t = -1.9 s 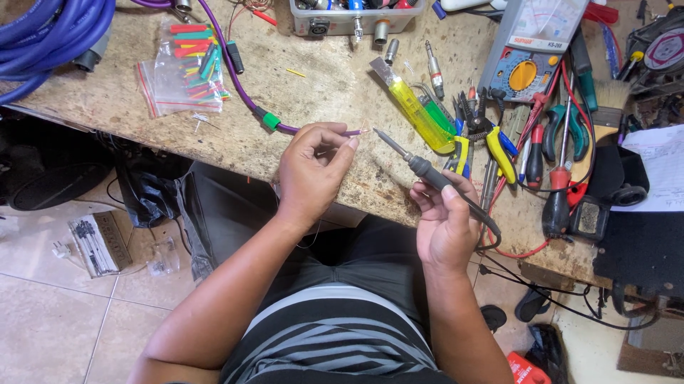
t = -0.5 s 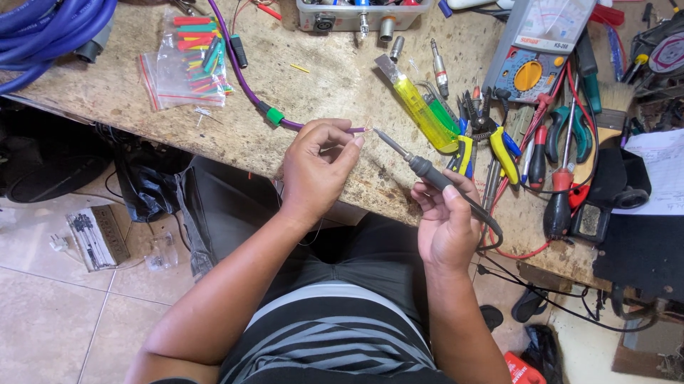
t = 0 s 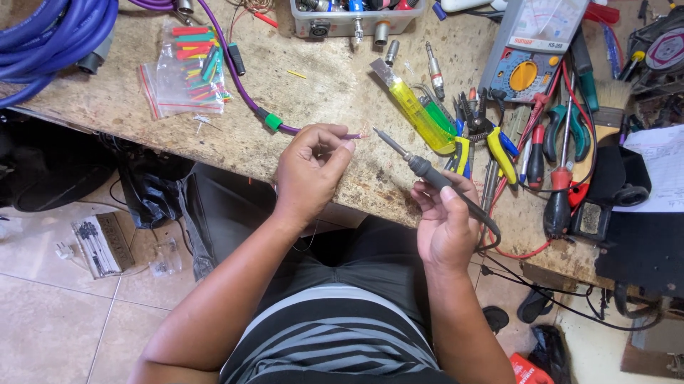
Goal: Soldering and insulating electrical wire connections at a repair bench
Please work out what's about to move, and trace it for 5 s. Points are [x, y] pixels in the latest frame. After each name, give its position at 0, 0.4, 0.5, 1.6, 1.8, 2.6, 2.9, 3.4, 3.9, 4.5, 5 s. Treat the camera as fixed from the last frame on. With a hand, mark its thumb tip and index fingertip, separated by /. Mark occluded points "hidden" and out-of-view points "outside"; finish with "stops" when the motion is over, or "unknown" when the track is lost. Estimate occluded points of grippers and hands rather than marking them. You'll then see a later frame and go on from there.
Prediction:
soldering iron: [430, 174] [426, 178] [425, 179] [424, 179] [425, 179] [425, 178] [425, 179] [425, 178] [424, 178] [433, 174] [603, 242]
right hand: [446, 190]/[447, 174] [441, 194]/[441, 176] [440, 194]/[439, 176] [438, 195]/[439, 177] [438, 194]/[439, 176] [439, 194]/[439, 176] [439, 195]/[440, 177] [439, 194]/[440, 176] [440, 194]/[440, 176] [450, 194]/[451, 176] [624, 276]/[629, 257]

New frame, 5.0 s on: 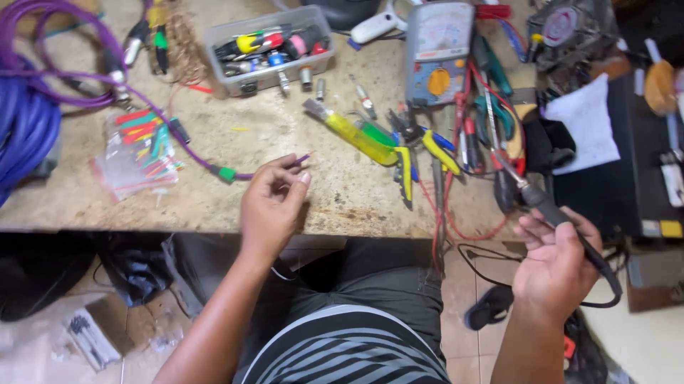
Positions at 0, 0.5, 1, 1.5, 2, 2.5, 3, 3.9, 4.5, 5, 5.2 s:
soldering iron: [543, 204] [592, 209] [566, 170] stops
purple cable with green band: [206, 165] [199, 156] [182, 148] [178, 144] [169, 139] [178, 144] [178, 136] [160, 157] stops
thin solder wire: [282, 275] [294, 275] [324, 272] [324, 272] hidden hidden hidden hidden hidden hidden hidden
clear plastic box of connectors: [269, 51] [269, 51] [269, 51] [269, 51] [269, 51] [253, 65] [258, 60] [242, 61] [241, 48] [258, 67] [265, 72]
yellow utility knife: [352, 134] [352, 134] [352, 134] [352, 134] [352, 134] [341, 129] [331, 125] hidden hidden hidden hidden
left hand: [305, 178]/[297, 187] [308, 171]/[296, 179] [269, 164]/[267, 163] [252, 156]/[243, 152] [240, 155]/[236, 148] [265, 147]/[255, 133] [256, 143]/[253, 136] [243, 147]/[222, 133] [238, 149]/[222, 136] [244, 148]/[234, 137] [249, 150]/[245, 140]
right hand: [563, 229]/[565, 211] [606, 222]/[610, 214] [539, 203]/[551, 191] [387, 161]/[388, 148] [309, 67]/[310, 50] [293, 102]/[299, 94] [340, 145]/[343, 121] [272, 90]/[273, 81] [272, 43]/[273, 49] [276, 97]/[281, 90] [287, 102]/[288, 93]

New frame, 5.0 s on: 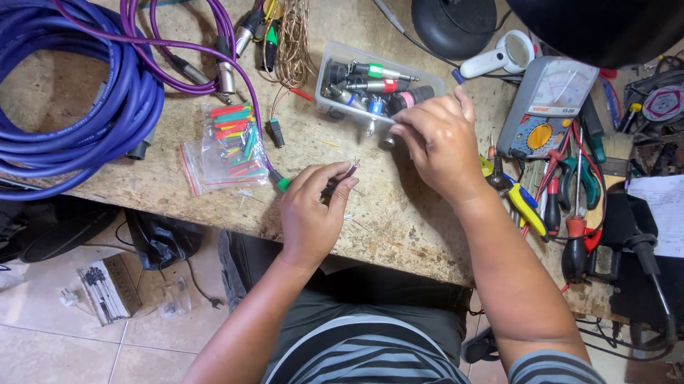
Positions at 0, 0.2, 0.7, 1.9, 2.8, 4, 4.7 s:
purple cable with green band: [268, 166] [270, 164] [271, 163] [278, 160] [278, 156] [281, 174] [283, 170]
yellow-handled wire stripper: [509, 195] [509, 195] [509, 195] [509, 195] [509, 195] [588, 229] [595, 248]
blue-handled flush cutters: [516, 197] [516, 197] [516, 197] [516, 197] [516, 197] [510, 190] [581, 188]
left hand: [356, 177]/[348, 164] [360, 180]/[357, 168] [354, 181]/[353, 168] [345, 186]/[345, 170] [364, 181]/[359, 164] [366, 160]/[370, 146] [367, 176]/[371, 164]
right hand: [392, 127]/[398, 119] [401, 134]/[404, 124] outside [421, 194]/[423, 180] [522, 221]/[531, 206] [486, 210]/[501, 204] [596, 195]/[594, 197]

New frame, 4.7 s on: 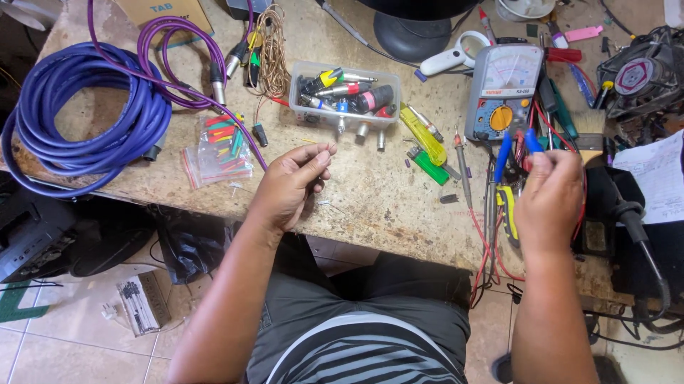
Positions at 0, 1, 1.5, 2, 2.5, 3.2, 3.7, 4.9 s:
purple cable with green band: [260, 160] [262, 174] [266, 178] [269, 183] [262, 183] [260, 172] stops
blue-handled flush cutters: [517, 149] [372, 212] [377, 219] [379, 224] [416, 191] [434, 193] [397, 182] [367, 180]
red heat-shrink tube: [280, 101] [280, 101] [280, 101] [280, 101] [280, 101] [305, 124] [326, 143] [346, 161]
left hand: [327, 157]/[333, 148] [341, 186]/[344, 175] [348, 195]/[352, 185] [357, 204]/[360, 198] [354, 203]/[354, 189] [277, 104]/[283, 103] [321, 145]/[320, 137] [342, 163]/[343, 155]
right hand: [541, 157]/[543, 161] [370, 212]/[371, 226] [373, 217]/[374, 233] [383, 219]/[383, 233] [409, 202]/[427, 195] [430, 203]/[438, 197] [386, 188]/[406, 201] [364, 184]/[380, 200]

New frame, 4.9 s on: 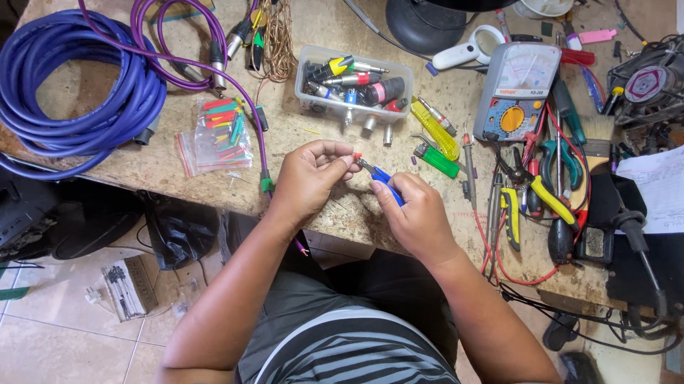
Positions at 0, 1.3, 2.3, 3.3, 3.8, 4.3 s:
blue-handled flush cutters: [384, 180] [388, 185] [369, 177] [378, 173] stops
red heat-shrink tube: [355, 157] [354, 162] hidden [309, 154] stops
left hand: [351, 159]/[352, 150] [353, 166]/[356, 161] [338, 153]/[342, 139] [270, 227]/[271, 210] [336, 207]/[335, 190] [346, 185]/[353, 173]
right hand: [374, 182]/[390, 199] [383, 181]/[394, 203] [366, 180]/[384, 189] [326, 156]/[329, 155] [397, 180]/[393, 174] [382, 187]/[385, 178]

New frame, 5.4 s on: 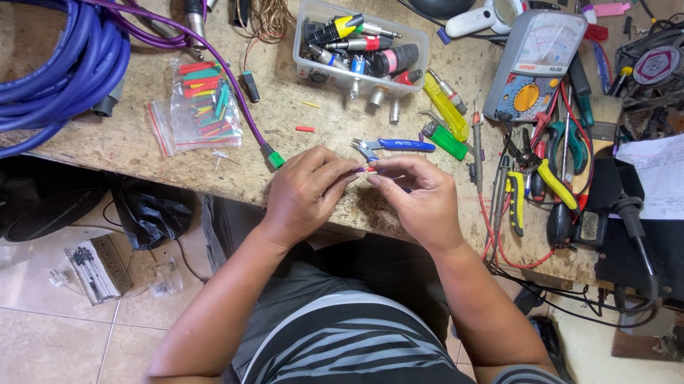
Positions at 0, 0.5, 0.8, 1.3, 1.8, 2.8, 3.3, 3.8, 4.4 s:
soldering iron: [631, 220] [631, 220] [631, 220] [631, 220] [631, 220] [631, 220] [631, 220] [631, 220] outside
short red heat-shrink piece: [370, 167] [349, 139] [337, 123] [320, 76] [332, 94] [360, 147] [157, 232] stops
left hand: [356, 175]/[362, 160] [346, 167]/[355, 147] [350, 130]/[338, 107] [362, 92]/[358, 94] [347, 114]/[329, 80] [343, 177]/[335, 133] [247, 223]/[288, 226] [174, 232]/[187, 231] outside/[33, 233]
right hand: [369, 176]/[376, 163] [370, 164]/[377, 143] [390, 101]/[395, 84] [391, 91]/[392, 84] [479, 134]/[492, 110] [628, 223]/[636, 201] [626, 241]/[620, 234] [627, 244]/[627, 240] outside/[677, 278]

